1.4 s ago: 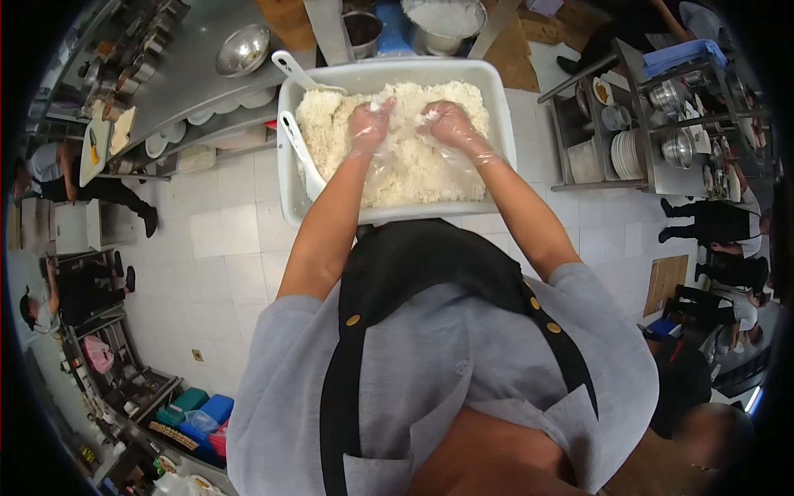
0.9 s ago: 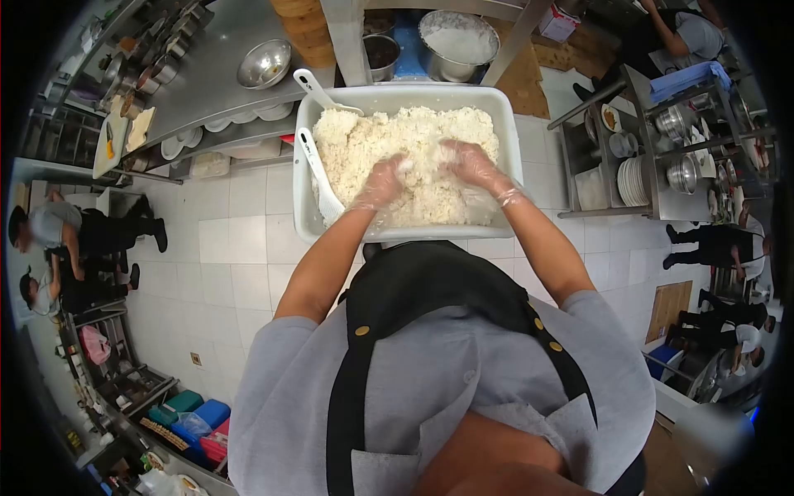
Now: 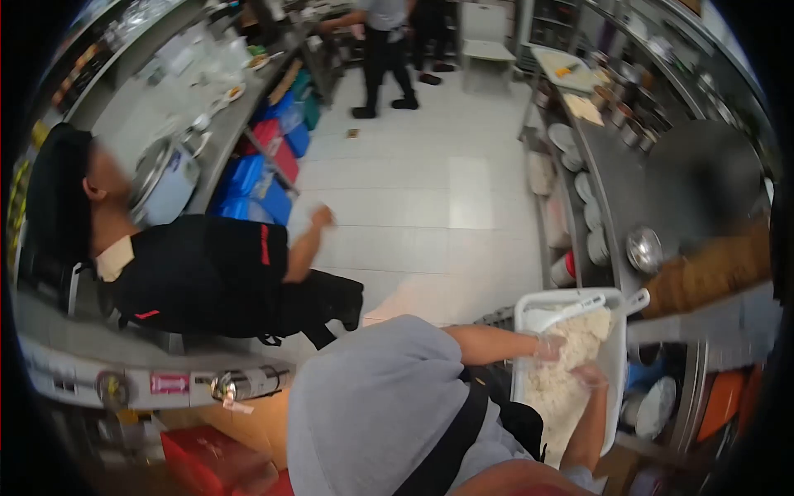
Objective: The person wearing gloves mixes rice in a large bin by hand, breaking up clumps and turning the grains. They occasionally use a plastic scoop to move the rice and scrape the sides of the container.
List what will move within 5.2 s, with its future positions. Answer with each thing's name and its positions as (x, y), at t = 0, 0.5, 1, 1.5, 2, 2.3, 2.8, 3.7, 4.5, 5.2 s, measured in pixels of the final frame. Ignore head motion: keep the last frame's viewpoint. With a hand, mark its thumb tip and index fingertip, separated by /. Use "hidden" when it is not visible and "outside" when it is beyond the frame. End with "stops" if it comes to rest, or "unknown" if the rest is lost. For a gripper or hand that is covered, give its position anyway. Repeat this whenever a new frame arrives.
cooked white rice: (561, 378) (557, 397) (559, 384) (560, 383) (565, 383) (561, 382) (564, 393) stops
left hand: (562, 365)/(564, 353) (604, 401)/(600, 381) (560, 371)/(575, 374) (568, 362)/(570, 356) (562, 378)/(589, 356) (553, 404)/(576, 405) (601, 387)/(609, 381) (568, 354)/(556, 353) (610, 381)/(604, 377) (560, 403)/(576, 404)
right hand: (574, 378)/(572, 371) (590, 414)/(601, 413) (568, 400)/(584, 403) (575, 391)/(578, 390) (565, 411)/(582, 407) (564, 419)/(584, 434) (577, 425)/(583, 432) (544, 347)/(559, 340) (581, 363)/(601, 364) (608, 413)/(599, 409)

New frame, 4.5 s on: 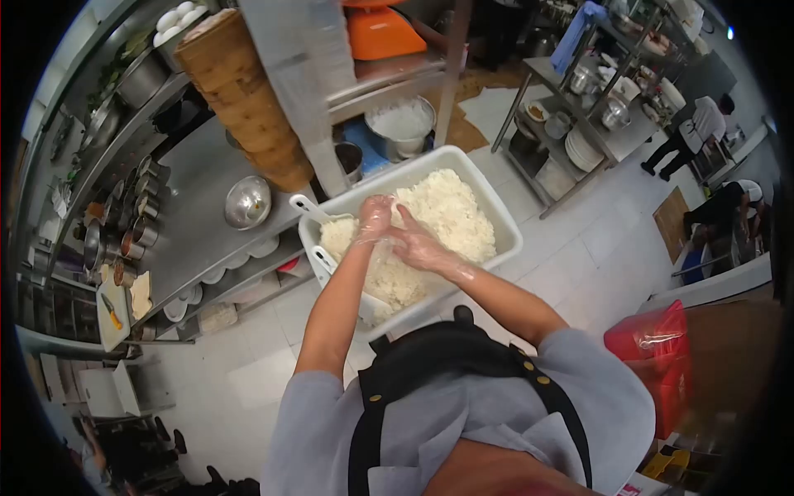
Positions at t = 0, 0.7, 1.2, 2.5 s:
left hand: (392, 198)/(391, 206) (449, 272)/(441, 250) (466, 245)/(455, 247) (355, 217)/(356, 218)
right hand: (392, 254)/(384, 227) (432, 195)/(426, 198) (390, 199)/(387, 202) (402, 299)/(395, 278)

